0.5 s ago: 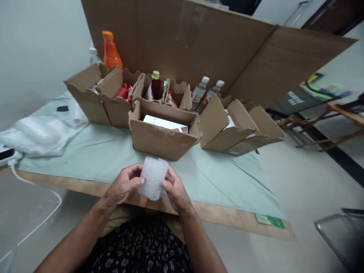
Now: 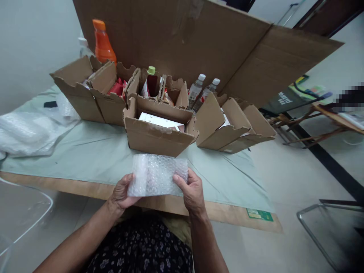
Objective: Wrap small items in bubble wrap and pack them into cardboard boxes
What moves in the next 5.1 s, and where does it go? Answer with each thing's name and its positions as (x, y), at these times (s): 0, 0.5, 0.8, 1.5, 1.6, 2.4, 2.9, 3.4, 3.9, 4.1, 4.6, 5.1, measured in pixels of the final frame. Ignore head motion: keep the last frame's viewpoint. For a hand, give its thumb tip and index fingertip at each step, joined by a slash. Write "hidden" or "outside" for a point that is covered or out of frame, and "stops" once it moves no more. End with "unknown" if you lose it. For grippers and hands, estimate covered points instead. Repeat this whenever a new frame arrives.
cardboard box holding a white carton: (160, 131) (160, 131) (160, 131) (160, 131) (160, 131) (172, 133) (161, 133) (167, 133) stops
long bubble wrap strip: (158, 175) (168, 186) (163, 175) (155, 171) (154, 171) (162, 166) (162, 166) (162, 166) (162, 166) (162, 166) (160, 171) (137, 181)
left hand: (135, 172)/(148, 170) (133, 189)/(141, 185) (123, 170)/(119, 172) (137, 177)/(145, 173) (135, 179)/(144, 174) (148, 158)/(145, 144) (140, 152)/(131, 137) (143, 152)/(138, 138) (143, 149)/(134, 133) (140, 166)/(143, 153) (135, 168)/(140, 162) (102, 156)/(103, 146)
right hand: (172, 175)/(173, 174) (195, 177)/(195, 177) (203, 178)/(203, 178) (150, 182)/(150, 169) (171, 181)/(171, 169) (191, 151)/(192, 149) (181, 153)/(182, 146) (185, 143)/(190, 120) (192, 139)/(196, 118) (195, 164)/(188, 158) (204, 173)/(201, 166) (172, 193)/(169, 181)

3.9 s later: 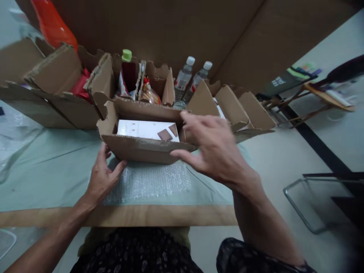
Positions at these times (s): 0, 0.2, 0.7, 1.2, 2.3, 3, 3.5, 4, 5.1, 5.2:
long bubble wrap strip: (147, 181) (147, 181) (144, 188) (113, 210) (80, 172) (85, 183) (85, 190) (85, 198) (91, 216) (98, 209)
left hand: (122, 161)/(110, 141) (120, 183)/(122, 167) (116, 185)/(123, 175) (70, 176)/(72, 162) (90, 192)/(87, 174) (91, 202)/(93, 188) (88, 202)/(90, 191) (88, 206)/(91, 195) (91, 205)/(104, 196) (94, 200)/(107, 194)
right hand: (176, 154)/(182, 122) (184, 181)/(175, 174) (197, 177)/(194, 169) (161, 211)/(157, 194) (117, 194)/(103, 189) (113, 208)/(105, 202) (111, 197)/(106, 185) (109, 207)/(102, 194) (113, 225)/(121, 186) (118, 215)/(122, 193)

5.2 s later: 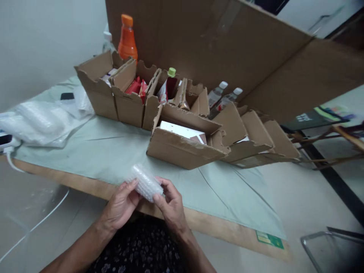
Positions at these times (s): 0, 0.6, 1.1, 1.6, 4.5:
long bubble wrap strip: (146, 183) (163, 182) (227, 141) (208, 145) (198, 149)
left hand: (138, 177)/(144, 176) (144, 173)/(142, 157) (141, 177)/(144, 170) (142, 178)/(145, 171) (135, 148)/(132, 140)
right hand: (155, 194)/(154, 180) (182, 188)/(175, 180) (241, 133)/(240, 138) (216, 137)/(210, 140) unknown

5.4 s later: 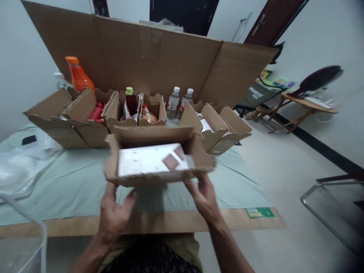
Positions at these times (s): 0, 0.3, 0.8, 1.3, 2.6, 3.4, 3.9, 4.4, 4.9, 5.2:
cardboard box holding a white carton: (156, 159) (133, 170) (158, 169) (193, 186) (179, 120) stops
long bubble wrap strip: (189, 162) (170, 171) (186, 175) (210, 202) hidden hidden hidden hidden hidden hidden
cardboard box holding a cracker bag: (152, 111) (152, 111) (152, 111) (152, 111) (152, 111) (152, 111) (151, 121) (180, 195) (155, 155) (154, 153)
left hand: (129, 193)/(118, 176) (118, 196)/(109, 186) (129, 188)/(116, 172) (160, 179)/(155, 164) (162, 175)/(163, 167) (154, 188)/(160, 180) (136, 197)/(141, 189) (141, 199)/(134, 176) (133, 174)/(129, 166) (134, 172)/(130, 166)
right hand: (183, 183)/(184, 168) (173, 189)/(173, 177) (187, 196)/(191, 162) unknown

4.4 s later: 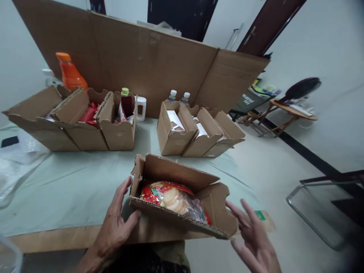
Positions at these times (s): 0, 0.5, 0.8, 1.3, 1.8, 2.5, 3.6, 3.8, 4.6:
cardboard box holding a cracker bag: (177, 200) (152, 158) (151, 156) (153, 152) stops
short bubble wrap strip: hidden hidden hidden hidden outside outside (107, 193) (121, 210) (147, 196)
left hand: (136, 203)/(129, 179) (128, 177)/(124, 169) (129, 175)/(125, 169) (130, 172)/(127, 164) (105, 187)/(109, 177) (93, 197)/(99, 187) (65, 206)/(94, 185) (111, 208)/(116, 197) (120, 186)/(119, 180)
right hand: (226, 231)/(231, 200) (172, 178)/(173, 166) (170, 176)/(170, 162) (170, 173)/(170, 163) (150, 197)/(149, 196) (33, 166)/(34, 169) (111, 179)/(110, 183) (129, 197)/(139, 176) (174, 193)/(173, 186)

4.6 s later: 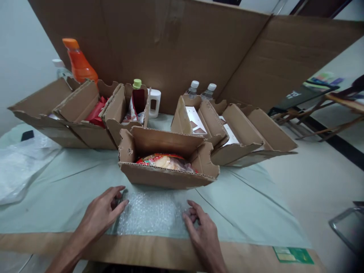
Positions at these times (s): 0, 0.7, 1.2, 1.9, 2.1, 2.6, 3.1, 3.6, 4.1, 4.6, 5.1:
short bubble wrap strip: (154, 212) (158, 209) (155, 214) (114, 215) (111, 213) (105, 206) (102, 207) (102, 208) (101, 206) (96, 212) (98, 229)
left hand: (125, 196)/(125, 187) (138, 186)/(132, 176) (129, 205)/(126, 203) (106, 187)/(109, 174) (99, 242)/(108, 222) (102, 228)/(104, 205) (96, 231)/(98, 208) (97, 238)/(99, 219) (97, 216)/(98, 203) (90, 210)/(91, 198) (97, 225)/(91, 202)
right hand: (186, 212)/(186, 202) (193, 184)/(193, 175) (180, 197)/(182, 198) (133, 245)/(134, 210) (137, 243)/(131, 221) (134, 233)/(128, 221) (126, 229)/(114, 225) (127, 219)/(114, 218) (121, 218)/(113, 212) (116, 211)/(110, 200) (113, 237)/(113, 212)

